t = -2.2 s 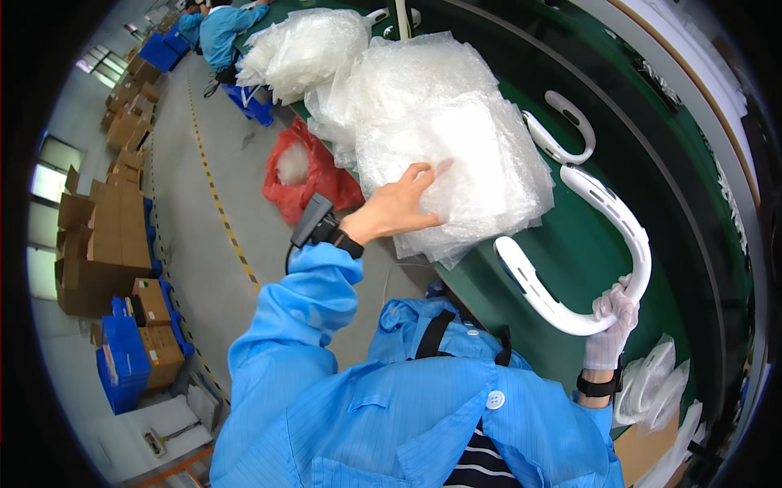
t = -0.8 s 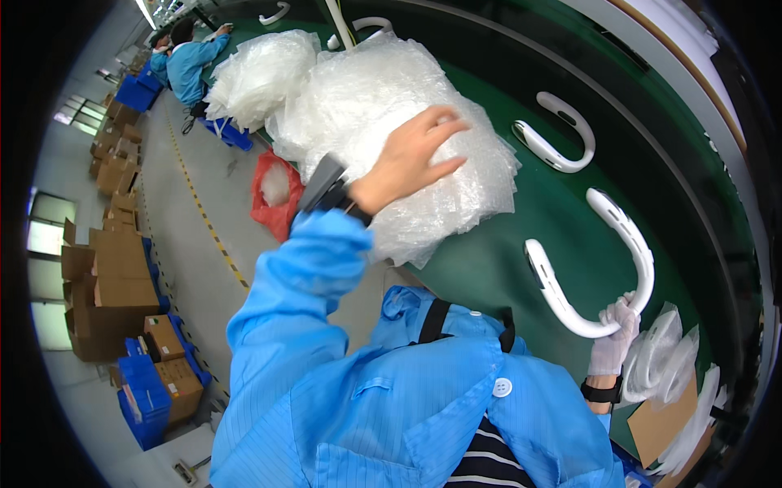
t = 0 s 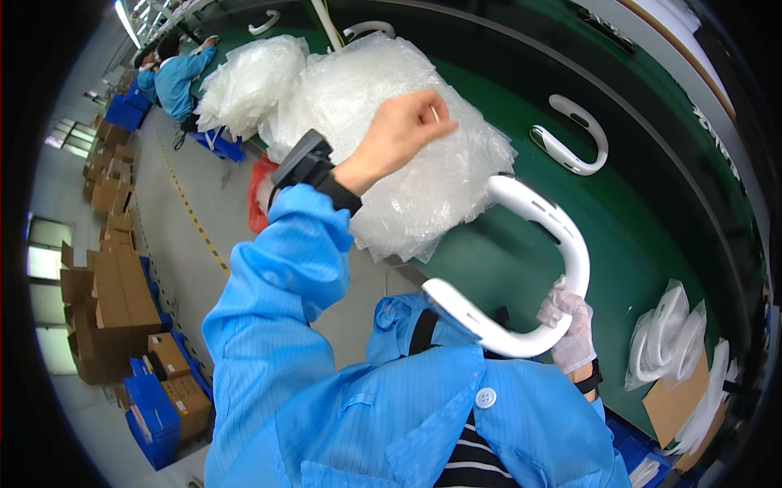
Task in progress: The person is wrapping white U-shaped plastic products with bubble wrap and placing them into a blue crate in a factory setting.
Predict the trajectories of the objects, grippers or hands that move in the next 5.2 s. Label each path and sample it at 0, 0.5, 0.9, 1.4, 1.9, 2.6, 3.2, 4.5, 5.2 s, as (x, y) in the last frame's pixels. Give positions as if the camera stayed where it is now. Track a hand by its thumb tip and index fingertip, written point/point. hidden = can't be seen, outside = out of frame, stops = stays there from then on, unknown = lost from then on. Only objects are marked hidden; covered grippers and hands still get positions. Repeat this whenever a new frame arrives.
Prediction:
white U-shaped plastic product: (567, 315) (531, 327) (508, 304) (486, 261) (481, 236) (490, 191) (500, 174) hidden hidden
bubble wrap bag: (428, 165) (429, 167) (410, 158) (417, 153) (415, 144) (441, 125) (489, 136) hidden hidden
stack of bubble wrap bags: (360, 104) (360, 104) (360, 104) (360, 104) (360, 104) (360, 104) (360, 104) (395, 96) (310, 44)
left hand: (446, 129)/(438, 125) (440, 131)/(437, 127) (423, 129)/(429, 120) (426, 161)/(428, 157) (456, 148)/(458, 141) (430, 161)/(430, 155) (401, 153)/(395, 130) (419, 126)/(409, 87) (324, 91)/(274, 57)
right hand: (556, 297)/(559, 282) (522, 306)/(523, 294) (506, 277)/(506, 274) (469, 245)/(474, 251) (466, 224)/(473, 222) (481, 182)/(467, 184) (501, 169)/(484, 154) (484, 59)/(492, 68) (362, 9)/outside

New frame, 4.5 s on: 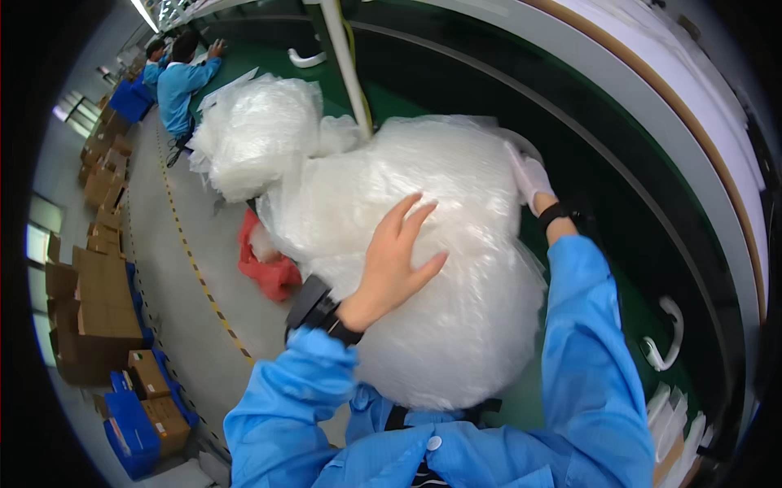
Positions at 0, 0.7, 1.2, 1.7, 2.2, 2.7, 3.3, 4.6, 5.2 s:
white U-shaped plastic product: (672, 354) (672, 354) (672, 354) (688, 365) (658, 396) (604, 437) (601, 406) (594, 438) (579, 442)
bubble wrap bag: hidden hidden hidden hidden (430, 305) (430, 305) (447, 303) (433, 305) (416, 313)
stack of bubble wrap bags: (409, 195) (317, 136) (346, 204) (345, 211) (315, 214) stops
left hand: (439, 254)/(433, 205) (331, 206)/(266, 160) (341, 240)/(336, 229) (346, 280)/(331, 241) (463, 386)/(455, 365) (418, 407)/(412, 390) (428, 363)/(413, 368) (437, 342)/(422, 349) (413, 375)/(414, 361)
right hand: (509, 148)/(513, 153) (388, 100)/(368, 68) (419, 177)/(433, 158) (665, 364)/(665, 368) (607, 389)/(613, 382) (574, 411)/(591, 392) (593, 379)/(590, 381) (581, 393)/(578, 388) (560, 370)/(556, 366)

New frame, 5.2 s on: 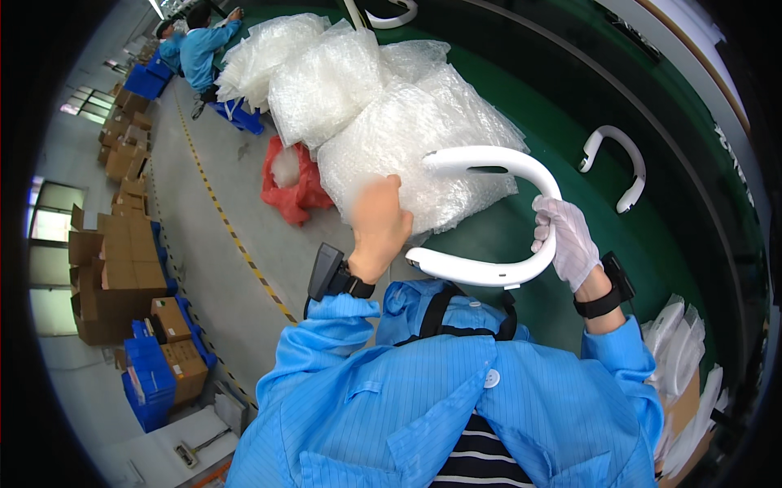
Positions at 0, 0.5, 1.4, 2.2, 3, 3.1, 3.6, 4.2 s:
white U-shaped plastic product: (552, 232) (524, 216) (495, 192) (650, 397) (655, 384) (656, 383) (663, 364) (663, 364)
white U-shaped plastic product: (624, 138) (624, 138) (624, 138) (624, 138) (662, 164) (660, 156) (618, 208) (613, 232)
bubble wrap bag: (409, 165) (395, 175) (415, 158) (670, 375) (669, 367) (669, 366) (668, 354) (668, 354)
left hand: (399, 207)/(398, 186) (376, 231)/(371, 223) (448, 195)/(457, 186) (554, 298)/(559, 292) (416, 226)/(400, 189) (414, 224)/(396, 189) (368, 204)/(369, 192) (449, 166)/(449, 157)
right hand: (539, 203)/(537, 204) (524, 196)/(525, 199) (488, 188)/(492, 187) (652, 381)/(654, 379) (638, 188)/(649, 188) (643, 190)/(654, 188) (634, 235)/(649, 210) (619, 237)/(622, 224)

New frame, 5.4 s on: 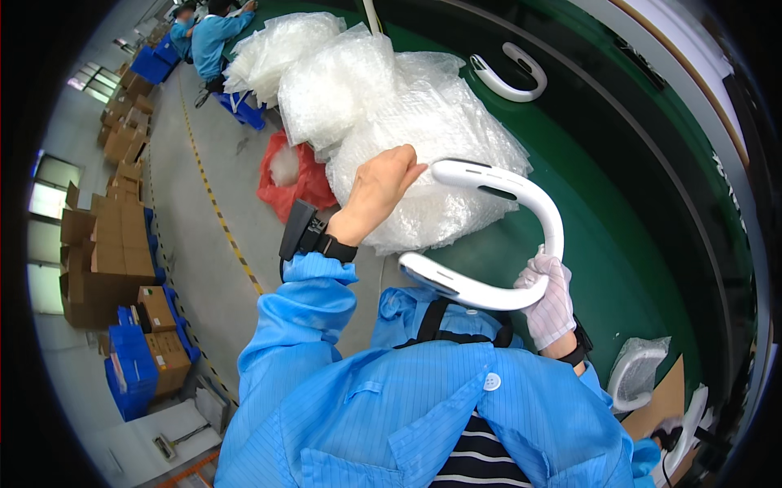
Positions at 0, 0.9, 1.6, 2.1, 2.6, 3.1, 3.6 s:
white U-shaped plastic product: (550, 268) (514, 263) (504, 254) (478, 229) (551, 238) (630, 390) (622, 395)
bubble wrap bag: (422, 177) (394, 181) (377, 190) (394, 179) (524, 174) (651, 362) (646, 366)
left hand: (419, 166)/(408, 165) (369, 211)/(361, 211) (357, 225)/(351, 224) (382, 216)/(384, 212) (515, 295)/(527, 290) (539, 283)/(551, 269) (628, 323)/(625, 319)
right hand: (542, 254)/(540, 251) (508, 250)/(509, 247) (501, 246)/(500, 246) (468, 228)/(476, 223) (525, 244)/(521, 230) (634, 380)/(634, 372) (613, 381)/(622, 389)

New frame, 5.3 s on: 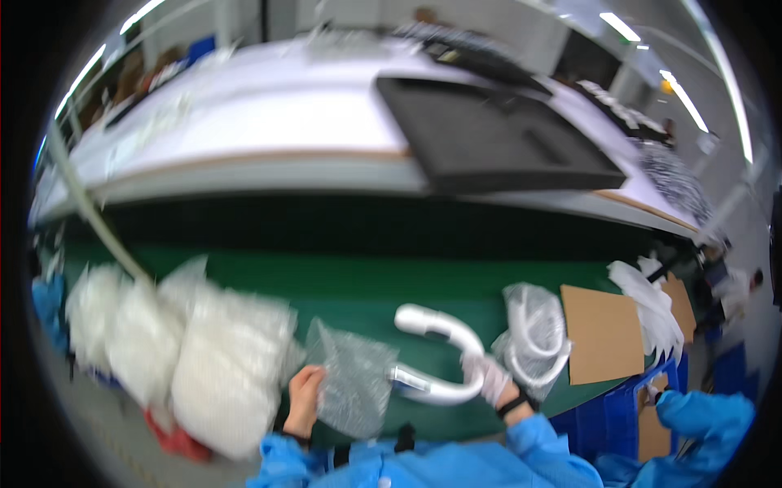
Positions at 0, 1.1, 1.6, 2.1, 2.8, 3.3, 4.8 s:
white U-shaped plastic product: (474, 372) (501, 430) (475, 410) (440, 405) (508, 391) (588, 370) hidden
bubble wrap bag: (351, 378) (379, 363) (384, 365) (373, 369) (493, 354) (585, 346) hidden
bubble wrap bag: (232, 372) (232, 372) (232, 372) (232, 372) (232, 372) (232, 372) (226, 357)
left hand: (323, 365)/(327, 367) (382, 358)/(371, 367) (371, 390)/(367, 388) (384, 386)/(384, 384) (452, 419)/(450, 418) (426, 432)/(421, 429) (234, 385)/(231, 383)
right hand: (481, 355)/(474, 355) (493, 422)/(496, 422) (461, 399)/(470, 396) (421, 395)/(432, 394) (483, 375)/(477, 370) (591, 352)/(590, 345) (258, 355)/(264, 334)

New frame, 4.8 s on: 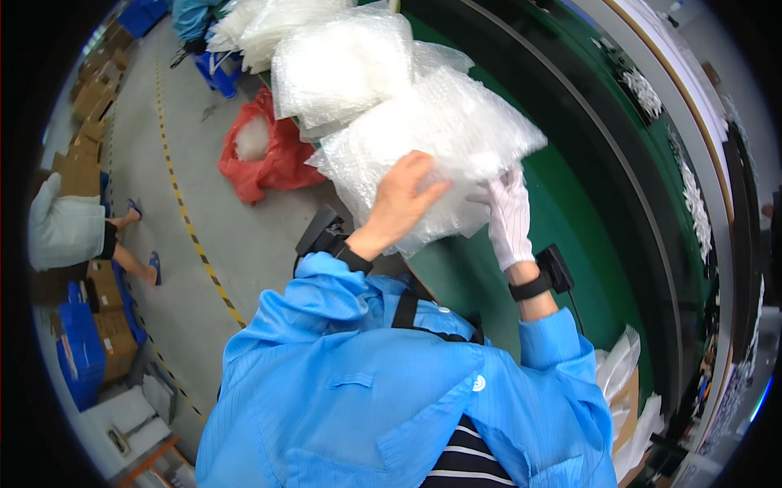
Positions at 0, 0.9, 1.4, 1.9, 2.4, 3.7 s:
bubble wrap bag: (446, 146) (428, 160) (416, 172) (414, 163) (383, 153) (422, 169)
left hand: (440, 178)/(430, 172) (396, 138)/(399, 140) (370, 132)/(367, 129) (354, 115)/(356, 104) (440, 189)/(455, 182) (453, 203)/(451, 179)
right hand: (485, 176)/(495, 164) (525, 191)/(569, 179) (520, 161)/(520, 155) (423, 198)/(430, 166) (499, 144)/(469, 139) (532, 212)/(531, 212)

